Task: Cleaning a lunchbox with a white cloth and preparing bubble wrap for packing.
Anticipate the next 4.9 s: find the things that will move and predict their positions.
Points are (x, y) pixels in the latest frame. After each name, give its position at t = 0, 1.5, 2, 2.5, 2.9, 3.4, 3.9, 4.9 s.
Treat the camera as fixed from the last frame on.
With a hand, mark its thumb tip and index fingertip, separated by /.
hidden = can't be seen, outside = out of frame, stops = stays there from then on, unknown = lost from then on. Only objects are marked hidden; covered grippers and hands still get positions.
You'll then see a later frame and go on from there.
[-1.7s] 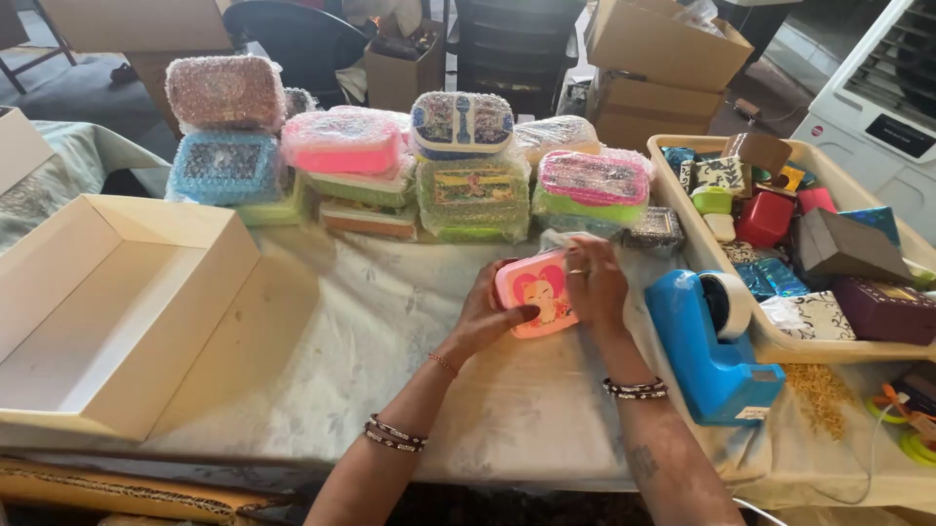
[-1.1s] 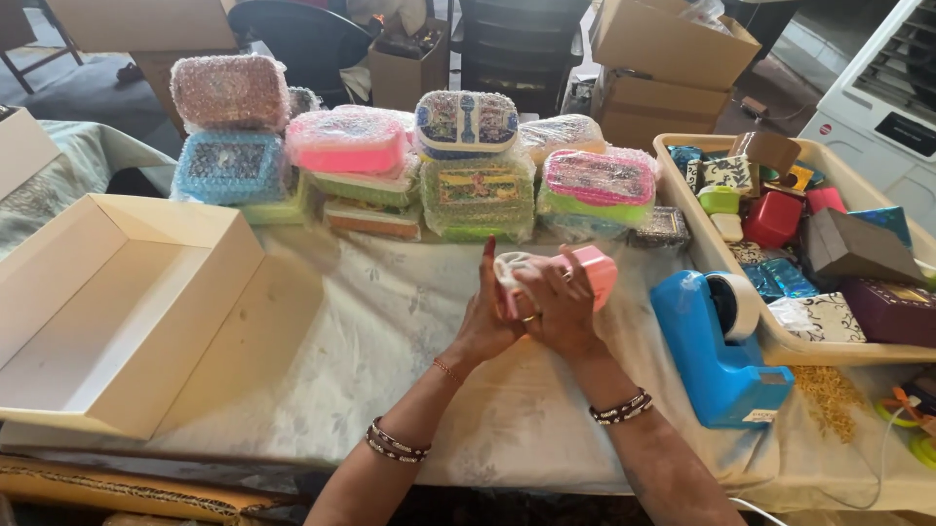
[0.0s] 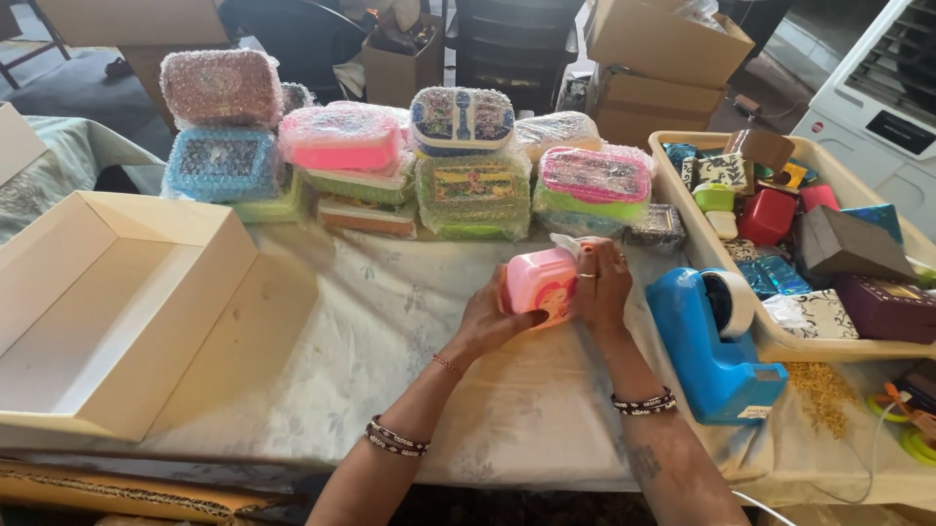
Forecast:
pink cat-print lunchbox: (544, 286) (531, 281) (496, 245) (537, 277) (556, 281) stops
white cleaning cloth: (573, 247) (570, 232) (550, 282) (589, 241) (483, 275) (584, 240) (490, 280) (498, 275)
left hand: (546, 316)/(519, 274) (520, 287)/(510, 271) (501, 277)/(482, 254) (512, 289)/(481, 252) (516, 318)/(514, 288) (538, 323)/(521, 259) (526, 321)/(519, 281) (533, 322)/(521, 277)
right hand: (587, 251)/(581, 247) (585, 247)/(561, 244) (533, 273)/(534, 241) (579, 248)/(587, 239) (483, 319)/(482, 281) (600, 245)/(596, 238) (499, 300)/(499, 283) (515, 282)/(511, 269)

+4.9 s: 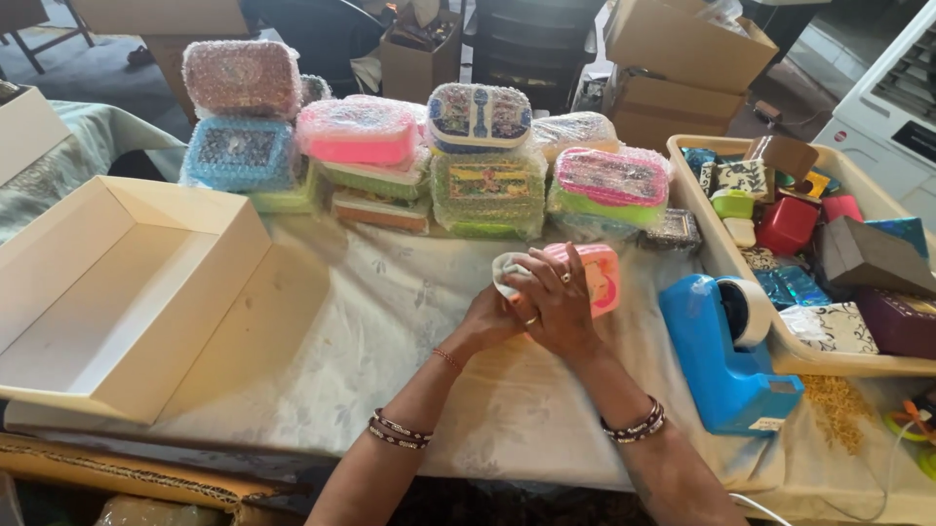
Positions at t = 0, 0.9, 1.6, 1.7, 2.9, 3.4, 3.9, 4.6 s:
pink cat-print lunchbox: (567, 283) (569, 287) (571, 284) (569, 285) (556, 289) (554, 281) (541, 244) (506, 243)
white cleaning cloth: (509, 272) (519, 264) (524, 268) (523, 270) (579, 239) (602, 276) (571, 287) (559, 278)
left hand: (542, 321)/(532, 275) (549, 328)/(531, 275) (544, 316)/(525, 261) (550, 325)/(526, 265) (549, 324)/(528, 272) (539, 302)/(520, 272) (521, 279)/(507, 261) (505, 265)/(491, 248)
right hand: (526, 279)/(522, 266) (519, 287)/(515, 269) (533, 284)/(533, 267) (528, 286)/(527, 270) (597, 249)/(588, 239) (617, 245)/(596, 246) (596, 253)/(578, 267) (541, 277)/(544, 250)

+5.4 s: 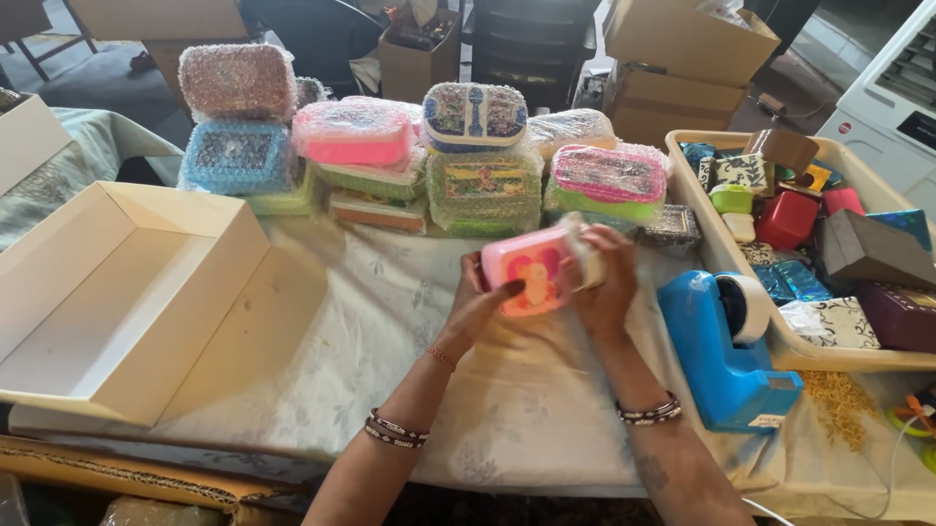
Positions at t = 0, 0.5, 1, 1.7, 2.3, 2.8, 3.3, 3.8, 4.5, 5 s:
pink cat-print lunchbox: (535, 272) (547, 291) (560, 288) (562, 286) (542, 290) (545, 290) (549, 278) (554, 280) (554, 296) (521, 283)
white cleaning cloth: (582, 250) (547, 256) (603, 245) (606, 244) (556, 251) (549, 255) (606, 270) (613, 254) (589, 239) (571, 285)
left hand: (523, 281)/(494, 253) (542, 315)/(530, 271) (549, 317)/(530, 270) (545, 319)/(534, 276) (529, 290)/(501, 253) (535, 295)/(516, 262) (525, 285)/(509, 259) (512, 281)/(514, 264) (524, 285)/(522, 272) (498, 269)/(501, 250)
right hand: (569, 252)/(587, 235) (545, 264)/(541, 253) (615, 247)/(608, 242) (625, 242)/(614, 242) (556, 271)/(555, 252) (553, 266)/(550, 241) (611, 245)/(594, 231) (626, 242)/(597, 232) (605, 243)/(574, 239) (574, 263)/(549, 255)

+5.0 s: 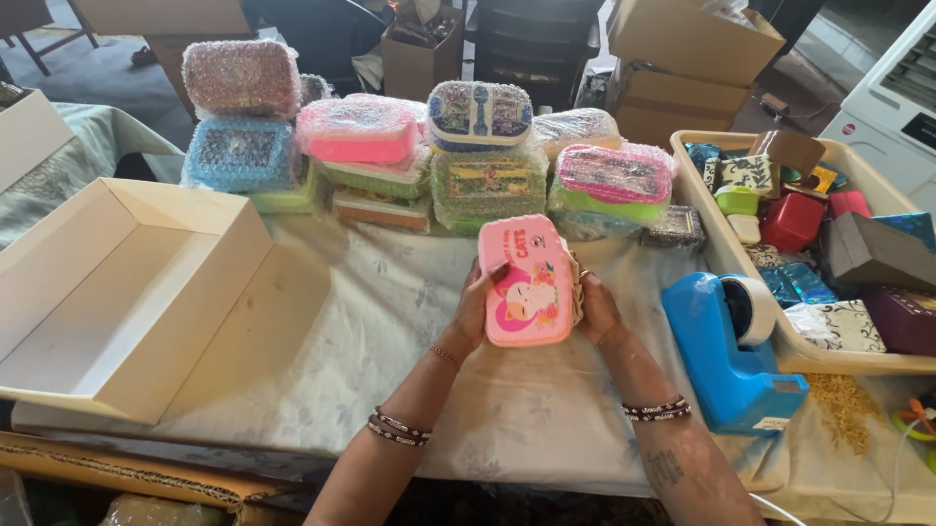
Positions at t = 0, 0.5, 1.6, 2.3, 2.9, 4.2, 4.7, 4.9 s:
pink cat-print lunchbox: (525, 279) (498, 258) (550, 290) (569, 282) (565, 287) (522, 236) (530, 251) (511, 237)
white cleaning cloth: (575, 282) (559, 286) (555, 240) (511, 270) (607, 236) (549, 293) (580, 277) (560, 284)
left hand: (503, 265)/(505, 247) (478, 252)/(449, 231) (543, 317)/(526, 264) (537, 310)/(531, 270) (546, 319)/(534, 266) (518, 266)/(482, 236) (518, 271)/(507, 251) (509, 266)/(490, 247)
right hand: (577, 260)/(553, 252) (549, 273)/(543, 253) (553, 256)/(554, 239) (518, 287)/(517, 267) (619, 241)/(612, 248) (555, 264)/(553, 244) (577, 256)/(560, 253) (557, 268)/(549, 265)

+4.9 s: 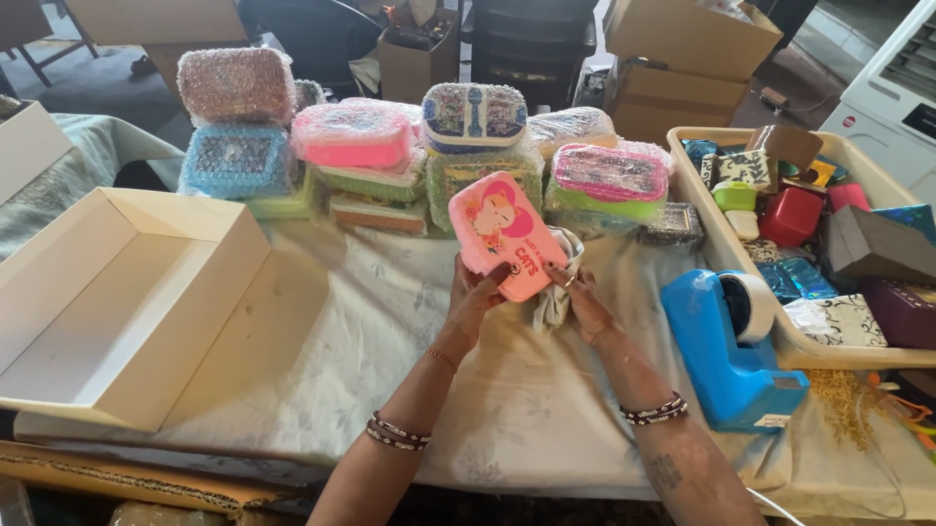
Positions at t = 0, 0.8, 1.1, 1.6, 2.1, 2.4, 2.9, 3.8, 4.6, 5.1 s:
pink cat-print lunchbox: (507, 237) (551, 277) (565, 277) (555, 283) (526, 255) (550, 276) (534, 258) (524, 263) (515, 240) (548, 283)
white cleaning cloth: (559, 282) (607, 243) (500, 267) (600, 227) (588, 277) (602, 264) (583, 287) (579, 259) (573, 281) (603, 233)
left hand: (507, 265)/(487, 247) (527, 285)/(502, 259) (529, 307)/(517, 258) (540, 309)/(520, 258) (494, 265)/(478, 240) (509, 282)/(504, 253) (497, 260)/(487, 250) (507, 268)/(472, 238) (468, 250)/(447, 235) (531, 298)/(514, 254)
right hand: (555, 266)/(547, 264) (603, 249)/(609, 236) (496, 314)/(494, 273) (607, 236)/(594, 232) (601, 242)/(574, 239) (616, 237)/(596, 233) (605, 240)/(577, 233) (562, 264)/(560, 244) (571, 256)/(567, 243) (583, 254)/(598, 232)

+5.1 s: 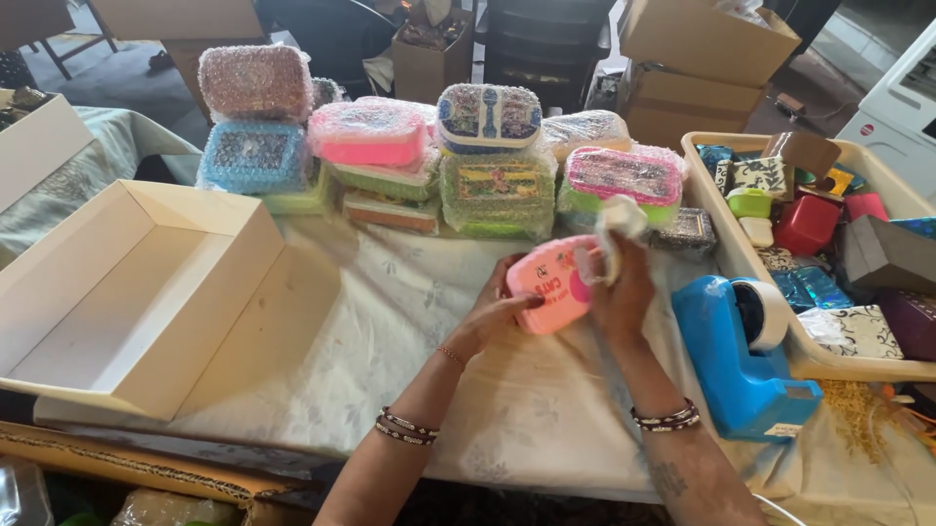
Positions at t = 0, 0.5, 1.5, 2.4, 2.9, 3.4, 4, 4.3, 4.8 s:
pink cat-print lunchbox: (560, 283) (566, 294) (569, 294) (540, 261) (517, 240) (554, 278) (564, 293) (571, 290) (583, 291)
white cleaning cloth: (617, 234) (566, 238) (569, 242) (585, 292) (580, 297) (641, 236) (547, 252) (607, 240) (505, 275)
left hand: (542, 297)/(527, 254) (551, 317)/(544, 263) (558, 317)/(550, 261) (523, 266)/(514, 253) (500, 255)/(478, 238) (534, 287)/(511, 257) (551, 304)/(531, 266) (553, 305)/(529, 269) (542, 309)/(542, 290)
right hand: (596, 254)/(612, 233) (579, 251)/(580, 225) (602, 247)/(594, 231) (573, 258)/(563, 241) (578, 259)/(570, 248) (639, 244)/(638, 228) (556, 265)/(554, 241) (630, 245)/(627, 244) (526, 296)/(510, 276)

